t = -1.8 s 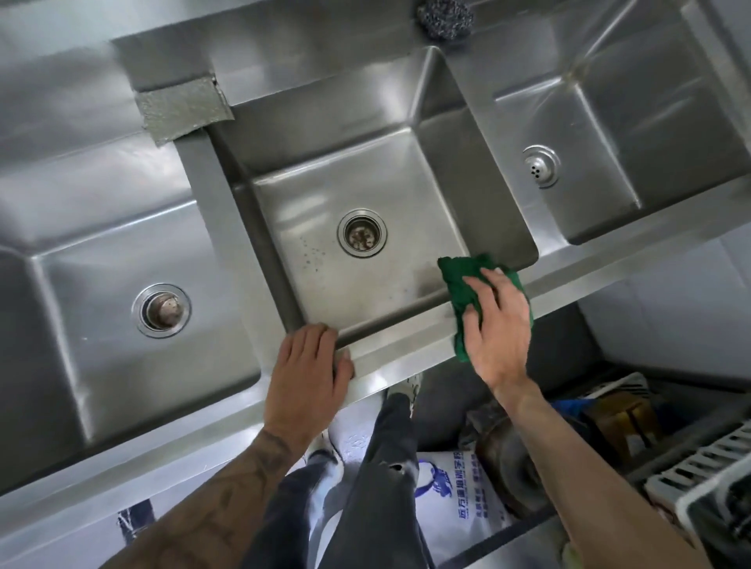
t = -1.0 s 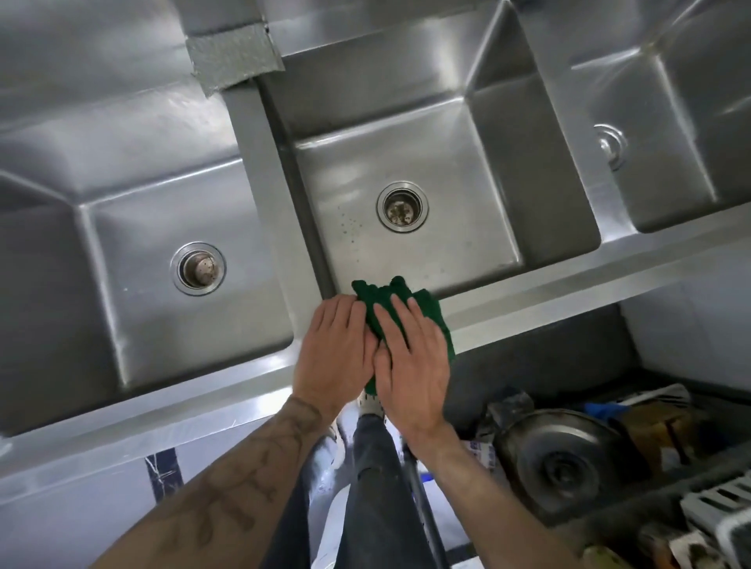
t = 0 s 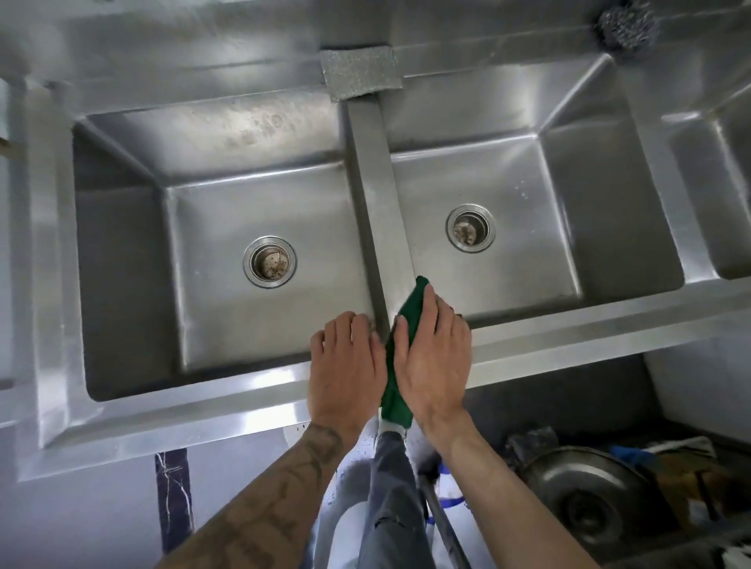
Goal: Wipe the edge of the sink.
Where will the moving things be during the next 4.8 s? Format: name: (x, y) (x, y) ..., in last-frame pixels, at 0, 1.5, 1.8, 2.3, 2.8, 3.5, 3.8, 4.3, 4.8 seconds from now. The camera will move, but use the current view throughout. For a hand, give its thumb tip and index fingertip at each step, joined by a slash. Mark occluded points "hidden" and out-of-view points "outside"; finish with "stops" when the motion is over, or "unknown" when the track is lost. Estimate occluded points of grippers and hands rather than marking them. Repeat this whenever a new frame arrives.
green rag: (406, 340) (360, 177) (359, 177) (359, 177) (387, 285) (402, 336) (326, 366) (268, 388) (171, 405)
left hand: (366, 337)/(359, 332) (339, 346)/(324, 342) (338, 346)/(323, 342) (337, 344)/(322, 341) (333, 344)/(321, 340) (327, 342)/(318, 334) (248, 363)/(242, 358) (201, 370)/(195, 365) (93, 405)/(72, 393)
right hand: (408, 315)/(434, 289) (364, 128)/(395, 109) (363, 135)/(392, 114) (358, 136)/(389, 116) (380, 275)/(403, 242) (389, 360)/(394, 326) (320, 378)/(326, 351) (253, 399)/(253, 366) (151, 417)/(157, 385)

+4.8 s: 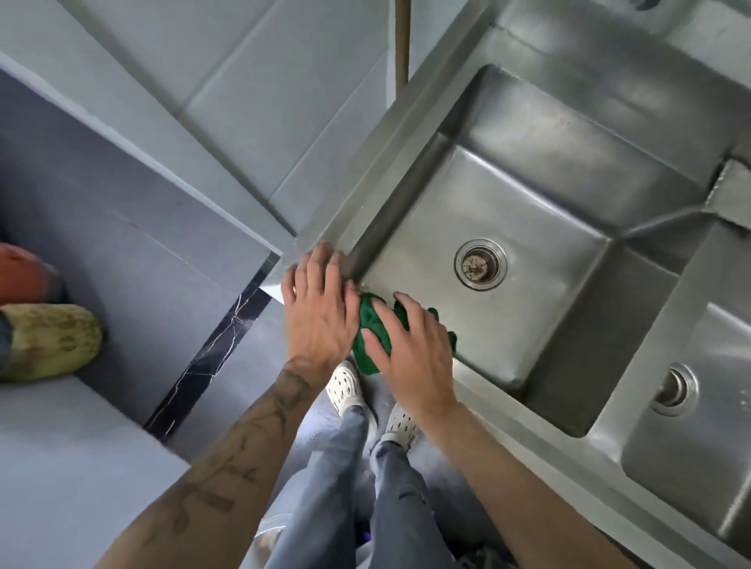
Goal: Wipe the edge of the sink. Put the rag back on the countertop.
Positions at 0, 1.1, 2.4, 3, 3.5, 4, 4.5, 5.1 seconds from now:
green rag: (387, 331) (309, 254) (374, 128) (438, 37) (390, 88) (265, 231) (269, 271) hidden
left hand: (343, 283)/(331, 260) (280, 266)/(270, 254) (316, 251)/(273, 262) (320, 249)/(278, 257) (317, 250)/(276, 257) (279, 255)/(292, 262) (282, 270)/(294, 277) outside
right hand: (374, 328)/(385, 305) (303, 262)/(300, 241) (360, 139)/(362, 126) (437, 32)/(442, 30) (389, 91)/(391, 82) (293, 244)/(293, 224) (316, 291)/(325, 246) outside

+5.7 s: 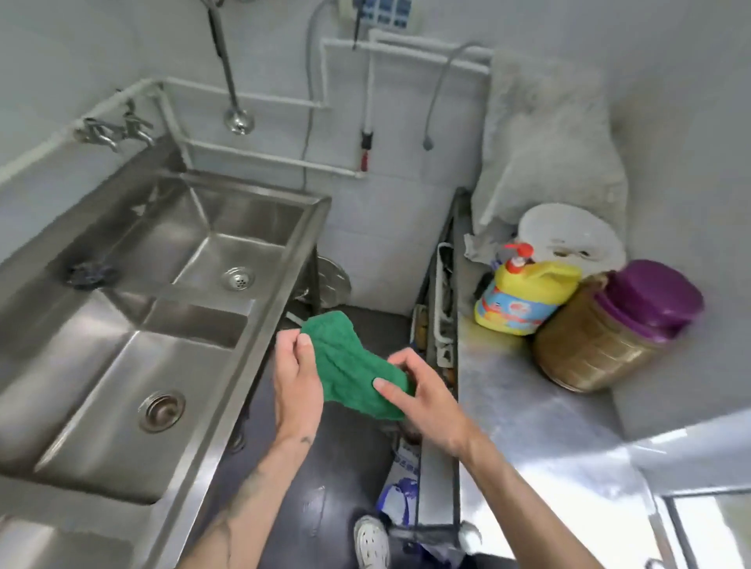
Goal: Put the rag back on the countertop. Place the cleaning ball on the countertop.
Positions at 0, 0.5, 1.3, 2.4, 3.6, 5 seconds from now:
green rag: (352, 366) (511, 338) (509, 364) stops
steel wool cleaning ball: (88, 276) (88, 276) (88, 276) (88, 276) (103, 275) (240, 308)
silver scouring sponge: outside outside outside outside outside (121, 341)
left hand: (302, 336)/(315, 341) (473, 312)/(478, 322) (497, 366)/(493, 347) (329, 307)/(314, 280) outside (86, 356)/(91, 347)
right hand: (376, 380)/(387, 378) (535, 356)/(548, 347) (522, 381)/(522, 373) (375, 298)/(377, 271) (89, 289)/(75, 265) (214, 321)/(212, 296)

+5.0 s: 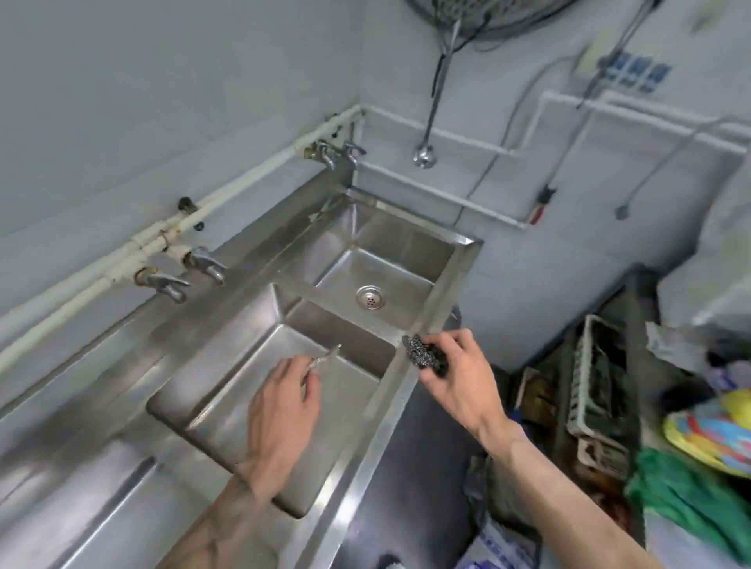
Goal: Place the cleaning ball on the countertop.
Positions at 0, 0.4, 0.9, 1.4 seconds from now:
steel wool cleaning ball: (425, 353) (720, 532) outside outside
silver scouring sponge: (322, 359) (617, 476) outside outside
left hand: (312, 375)/(315, 367) (555, 461)/(560, 453) outside outside
right hand: (424, 372)/(424, 345) (691, 547)/(692, 507) outside outside

